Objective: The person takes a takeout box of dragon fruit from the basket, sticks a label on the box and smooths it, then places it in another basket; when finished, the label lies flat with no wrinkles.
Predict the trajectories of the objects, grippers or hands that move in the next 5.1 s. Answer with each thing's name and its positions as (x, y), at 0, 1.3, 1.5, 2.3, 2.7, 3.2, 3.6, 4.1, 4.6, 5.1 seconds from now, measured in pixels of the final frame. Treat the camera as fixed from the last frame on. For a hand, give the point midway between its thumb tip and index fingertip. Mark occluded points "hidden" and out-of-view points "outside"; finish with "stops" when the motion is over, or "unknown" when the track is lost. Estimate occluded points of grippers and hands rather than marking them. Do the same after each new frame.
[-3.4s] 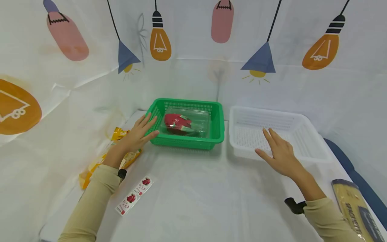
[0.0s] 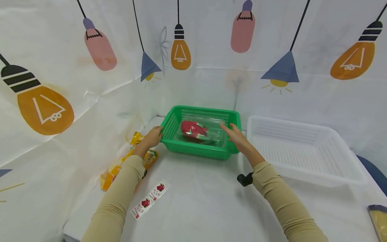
right hand: (227, 124) (226, 126) (226, 127) (223, 131) (221, 132) (223, 130) (224, 129) (222, 127) (220, 127) (219, 126)

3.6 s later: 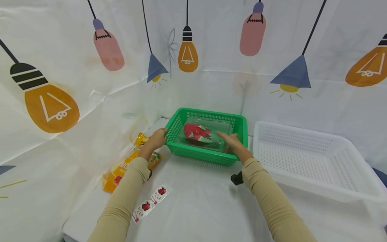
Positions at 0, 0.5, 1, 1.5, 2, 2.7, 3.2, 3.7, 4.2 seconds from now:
clear takeout box of dragon fruit: (205, 133) (204, 133) (204, 133) (203, 132) (201, 131) (199, 130) stops
right hand: (230, 133) (228, 132) (225, 132) (224, 130) (224, 126) (223, 123) stops

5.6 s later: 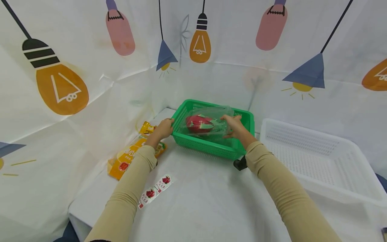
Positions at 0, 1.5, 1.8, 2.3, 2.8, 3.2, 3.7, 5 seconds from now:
right hand: (233, 117) (237, 116) (239, 116) (240, 116) (241, 117) (241, 116) (243, 117) (238, 121)

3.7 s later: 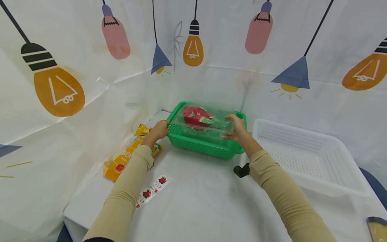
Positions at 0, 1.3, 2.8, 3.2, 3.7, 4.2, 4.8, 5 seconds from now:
clear takeout box of dragon fruit: (203, 120) (203, 124) (200, 134) (199, 139) (201, 147) (203, 154) (207, 164) (210, 167)
right hand: (235, 117) (230, 120) (231, 133) (233, 140) (235, 149) (237, 157) (242, 166) (247, 171)

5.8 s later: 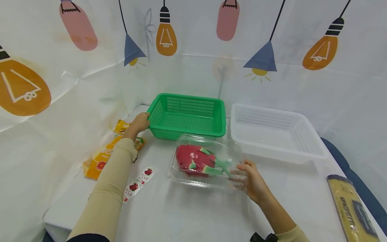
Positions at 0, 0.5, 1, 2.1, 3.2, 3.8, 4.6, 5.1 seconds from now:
clear takeout box of dragon fruit: (206, 162) (211, 167) (215, 169) (220, 170) stops
left hand: (147, 117) (147, 117) (147, 117) (147, 116) (147, 115) (147, 114) (146, 116) (140, 124)
right hand: (243, 165) (249, 170) (252, 173) (255, 174) (255, 176) (253, 176) (256, 178) (261, 176)

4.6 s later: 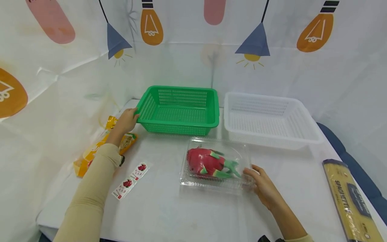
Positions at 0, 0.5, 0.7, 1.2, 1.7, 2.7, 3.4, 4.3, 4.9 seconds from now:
strip of dragon fruit labels: (131, 180) (131, 180) (131, 180) (131, 180) (131, 180) (135, 179) (157, 170) (193, 163) (198, 164)
left hand: (135, 111) (128, 121) (135, 135) (142, 163) (136, 176) (139, 174) (160, 168) (195, 163) (200, 165)
right hand: (251, 169) (256, 167) (257, 166) (264, 163) (262, 159) (259, 159) (255, 159) (227, 159) (224, 159)

